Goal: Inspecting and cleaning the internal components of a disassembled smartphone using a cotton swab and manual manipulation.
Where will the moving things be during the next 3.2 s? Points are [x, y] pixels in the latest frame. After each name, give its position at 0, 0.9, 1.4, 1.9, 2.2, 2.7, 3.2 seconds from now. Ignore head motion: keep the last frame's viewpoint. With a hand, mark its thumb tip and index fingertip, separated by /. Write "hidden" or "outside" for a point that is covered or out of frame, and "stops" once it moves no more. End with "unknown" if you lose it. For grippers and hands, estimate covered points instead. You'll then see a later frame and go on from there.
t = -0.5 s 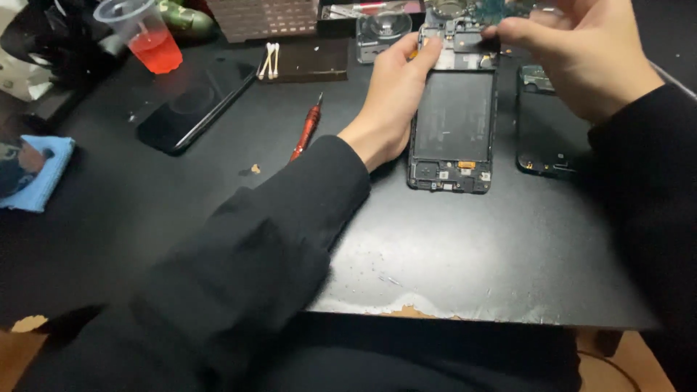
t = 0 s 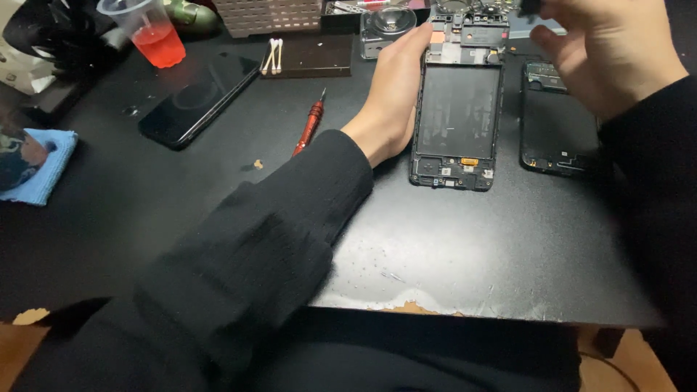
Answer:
opened smartphone chassis: [458, 103] [475, 114] [485, 127] [477, 108] [476, 105] [477, 101] [473, 98]
small teal circuit board: [529, 8] [482, 33] [481, 64] [468, 16] [459, 30] [459, 17] [502, 16]
left hand: [429, 25]/[448, 34] [449, 27]/[483, 41] [482, 43]/[503, 40] [444, 23]/[467, 31] [441, 25]/[461, 21] [441, 29]/[446, 17] [448, 26]/[441, 21]
right hand: [534, 8]/outside [502, 6]/[516, 9] [489, 22]/[501, 24] [475, 17]/[483, 38] [454, 59]/[451, 58] [457, 41]/[463, 38] outside/[527, 1]

